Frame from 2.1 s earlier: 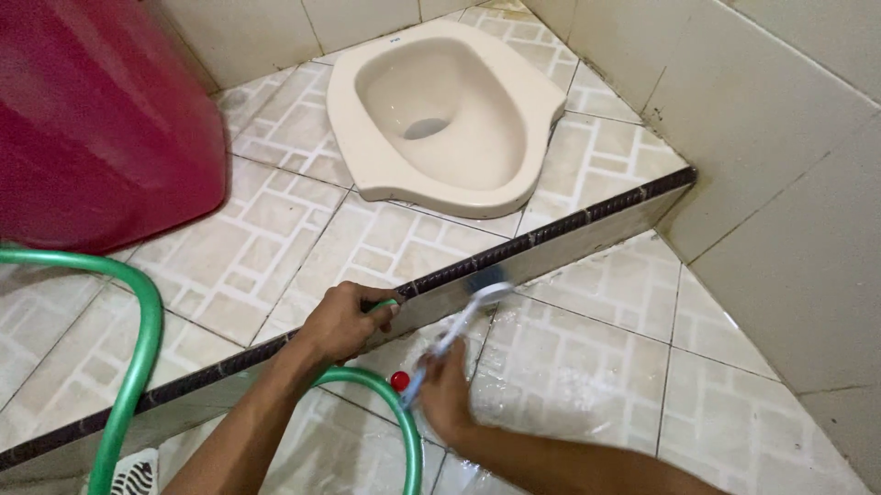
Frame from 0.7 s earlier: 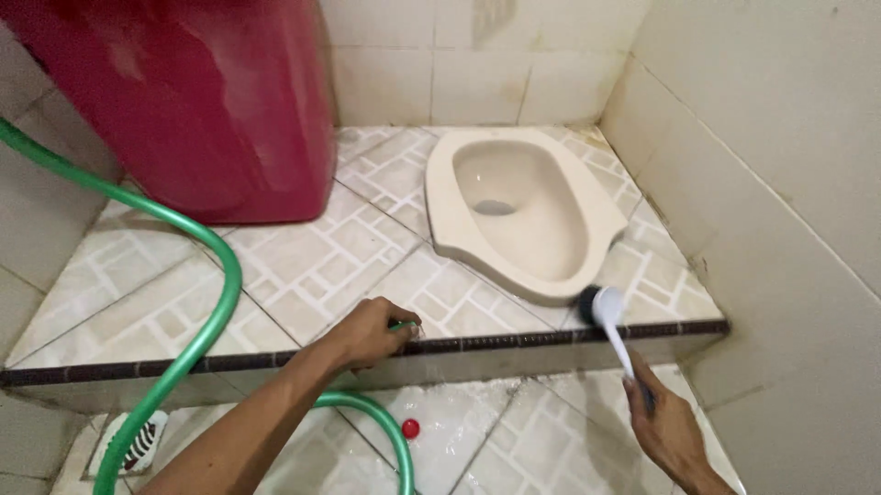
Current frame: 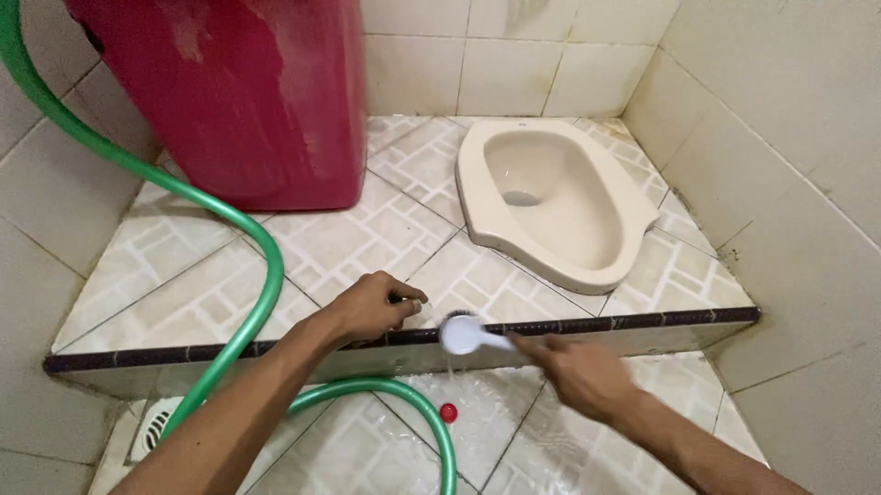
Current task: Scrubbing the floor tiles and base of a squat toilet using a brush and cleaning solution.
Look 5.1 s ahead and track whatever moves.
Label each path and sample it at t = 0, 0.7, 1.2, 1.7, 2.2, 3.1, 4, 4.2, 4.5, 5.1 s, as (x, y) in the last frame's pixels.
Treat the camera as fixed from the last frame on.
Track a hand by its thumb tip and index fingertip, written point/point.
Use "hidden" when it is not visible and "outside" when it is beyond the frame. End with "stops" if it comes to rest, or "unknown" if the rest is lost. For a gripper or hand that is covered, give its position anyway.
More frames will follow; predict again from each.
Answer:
white and blue scrub brush: (493, 340) (597, 345) (493, 322) (408, 312) (665, 359) (320, 359) (486, 343) (400, 343) (383, 330) (604, 383)
green water hose: (227, 357) (246, 348) (247, 341) (235, 339) (239, 350) (272, 277) (254, 322) (274, 271) (271, 272) (240, 348)
left hand: (413, 308)/(423, 301) (454, 313)/(462, 303) (437, 299)/(445, 296) (397, 288)/(408, 284) (482, 314)/(489, 309) (372, 318)/(380, 323) (402, 330)/(414, 334) (372, 311)/(385, 313) (360, 316)/(372, 318) (462, 343)/(471, 347)
right hand: (541, 366)/(510, 332) (629, 378)/(617, 350) (527, 366)/(516, 326) (438, 339)/(422, 304) (676, 399)/(678, 368) (383, 390)/(348, 348) (530, 370)/(510, 338) (445, 371)/(422, 334) (411, 353)/(394, 321) (658, 420)/(649, 389)

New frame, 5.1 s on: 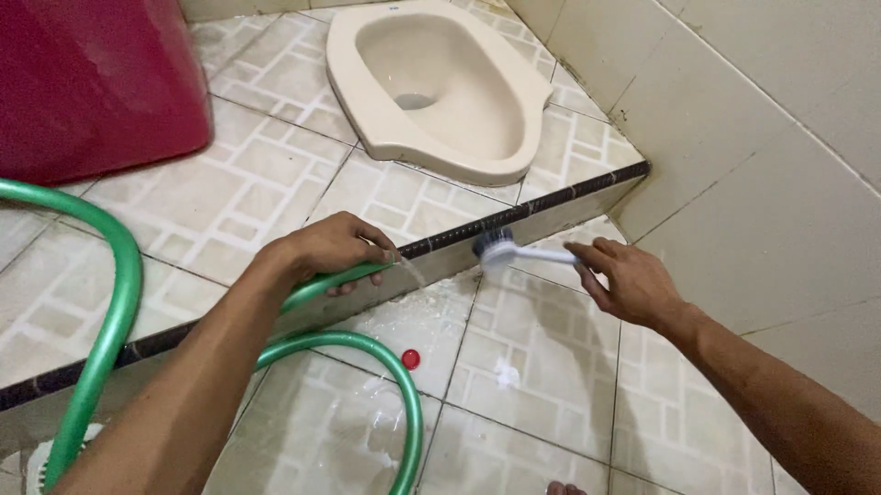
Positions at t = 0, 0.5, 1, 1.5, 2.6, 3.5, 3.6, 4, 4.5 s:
white and blue scrub brush: (531, 253) (390, 304) (286, 344) (484, 287) (540, 278) (563, 255) (583, 246) (639, 231) (523, 299)
green water hose: (105, 351) (111, 344) (142, 290) (137, 309) (118, 342) (318, 325) (337, 318) (371, 305) (371, 301)
left hand: (384, 259)/(396, 261) (322, 273)/(329, 278) (202, 351)/(210, 353) (258, 349)/(263, 350) (388, 326)/(390, 330) (500, 276)/(496, 260) (518, 279)/(516, 263) (541, 264)/(538, 247) (559, 238)/(554, 218)
right hand: (583, 270)/(571, 246) (437, 314)/(437, 298) (332, 351)/(329, 341) (516, 303)/(524, 301) (567, 298)/(577, 304) (595, 269)/(595, 268) (613, 262)/(614, 259) (651, 252)/(656, 252) (535, 309)/(537, 304)

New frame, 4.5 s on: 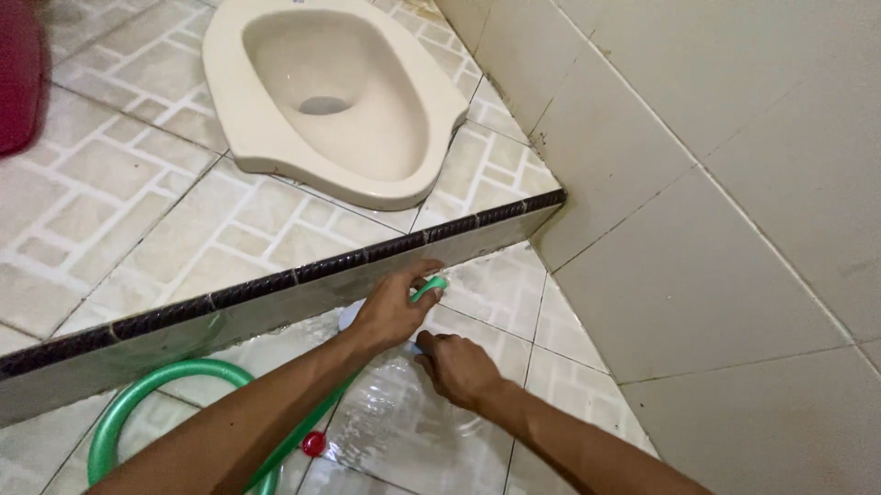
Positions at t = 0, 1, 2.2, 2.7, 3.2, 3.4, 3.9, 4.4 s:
white and blue scrub brush: (410, 348) (297, 351) (129, 323) outside (59, 291) outside outside outside
green water hose: (193, 367) outside outside outside (80, 354) (85, 364) outside outside
left hand: (440, 290)/(441, 264) (265, 251)/(266, 235) outside outside (21, 359)/(29, 354) outside outside outside
right hand: (421, 362)/(427, 353) (353, 371)/(344, 344) (194, 306)/(172, 286) outside (158, 313)/(113, 278) (59, 357)/(27, 342) outside outside

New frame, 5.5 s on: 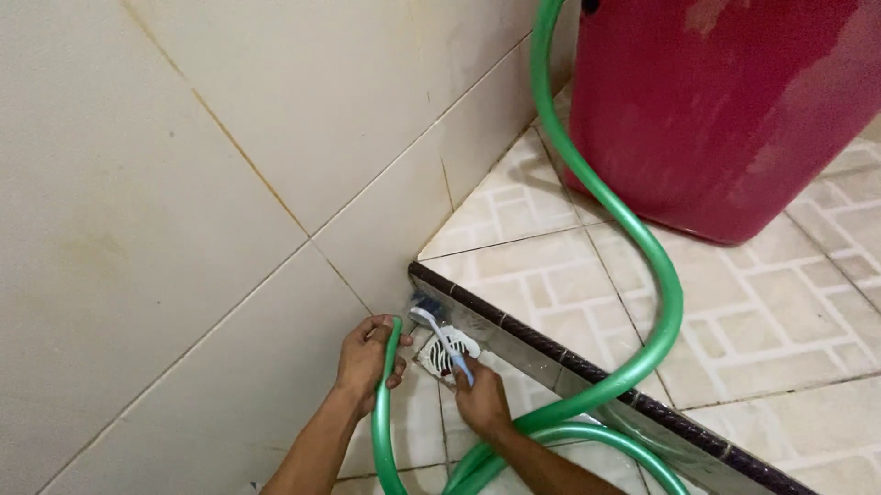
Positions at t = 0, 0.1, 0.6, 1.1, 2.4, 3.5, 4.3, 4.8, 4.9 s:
white and blue scrub brush: (440, 334) (442, 334) (445, 332) (444, 345) (455, 361) (482, 357) (472, 381) (467, 364) (475, 377)
green water hose: (606, 389) (612, 386) (614, 386) (604, 384) (620, 390) (632, 388) (640, 395) (647, 392) (636, 390)
left hand: (388, 321)/(398, 321) (388, 322)/(397, 322) (386, 325)/(396, 323) (394, 324)/(405, 324) (416, 344)/(425, 344) (415, 343)/(424, 349) (425, 345)/(434, 348) (408, 356)/(418, 357) (407, 357)/(416, 361)
right hand: (458, 367)/(454, 365) (458, 365)/(459, 357) (460, 361)/(457, 355) (460, 361)/(455, 370) (478, 373)/(474, 372) (504, 366)/(513, 373) (498, 390)/(501, 387) (507, 392)/(509, 387) (493, 367)/(497, 367)

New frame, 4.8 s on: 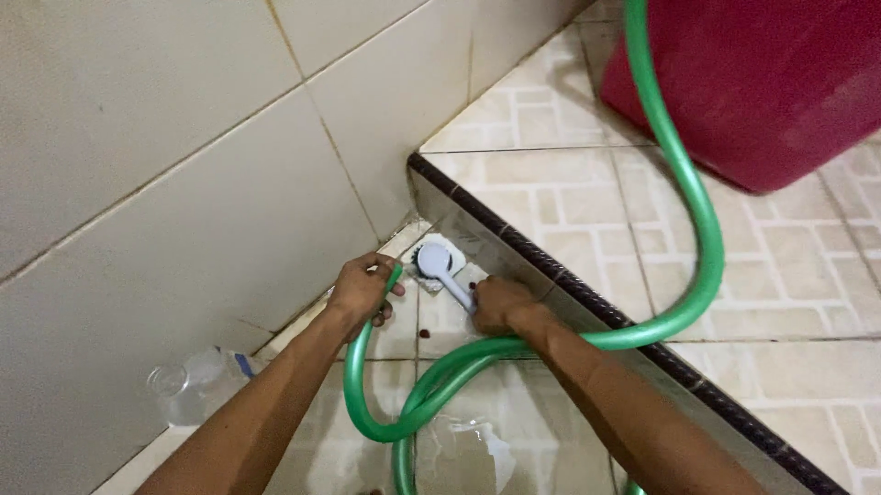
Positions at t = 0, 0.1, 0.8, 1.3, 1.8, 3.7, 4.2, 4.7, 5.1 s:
green water hose: (626, 337) (616, 334) (620, 330) (615, 327) (570, 349) hidden outside outside (634, 395)
left hand: (387, 263)/(397, 267) (385, 264)/(395, 271) (386, 268)/(396, 271) (393, 255)/(405, 261) (525, 192)/(532, 202) unknown
right hand: (483, 317)/(484, 312) (472, 290)/(477, 291) (426, 331)/(422, 330) (435, 335)/(424, 333) (519, 223)/(532, 215) unknown

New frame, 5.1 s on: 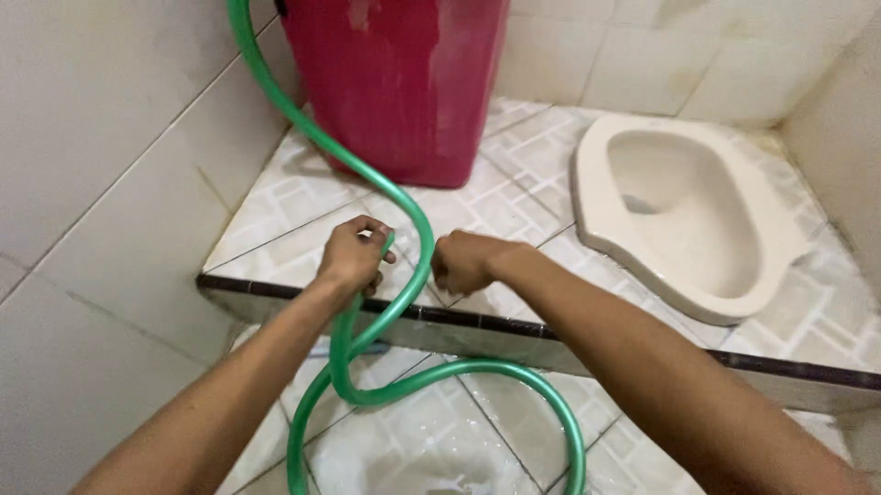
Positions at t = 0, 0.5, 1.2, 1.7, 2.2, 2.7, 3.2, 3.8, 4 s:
white and blue scrub brush: (314, 349) (314, 349) (314, 349) (314, 349) (290, 366) (286, 367) (289, 360) (285, 354) (273, 359)
green water hose: (392, 312) (380, 311) (522, 388) (473, 347) (412, 358) (433, 342) (452, 343) (453, 337) (448, 330)
left hand: (384, 231)/(387, 236) (215, 345)/(230, 344) (199, 434)/(216, 421) (221, 442)/(236, 424) (236, 487)/(253, 474) outside/(214, 480) (204, 475)/(224, 452) (227, 469)/(237, 448) (234, 468)/(245, 451)
right hand: (445, 282)/(443, 281) (337, 385)/(299, 373) (573, 330)/(568, 323) (514, 311)/(506, 304) (340, 379)/(325, 354) (330, 368)/(305, 360) (320, 372)/(311, 370) (320, 362)/(307, 356) (313, 362)/(298, 358)

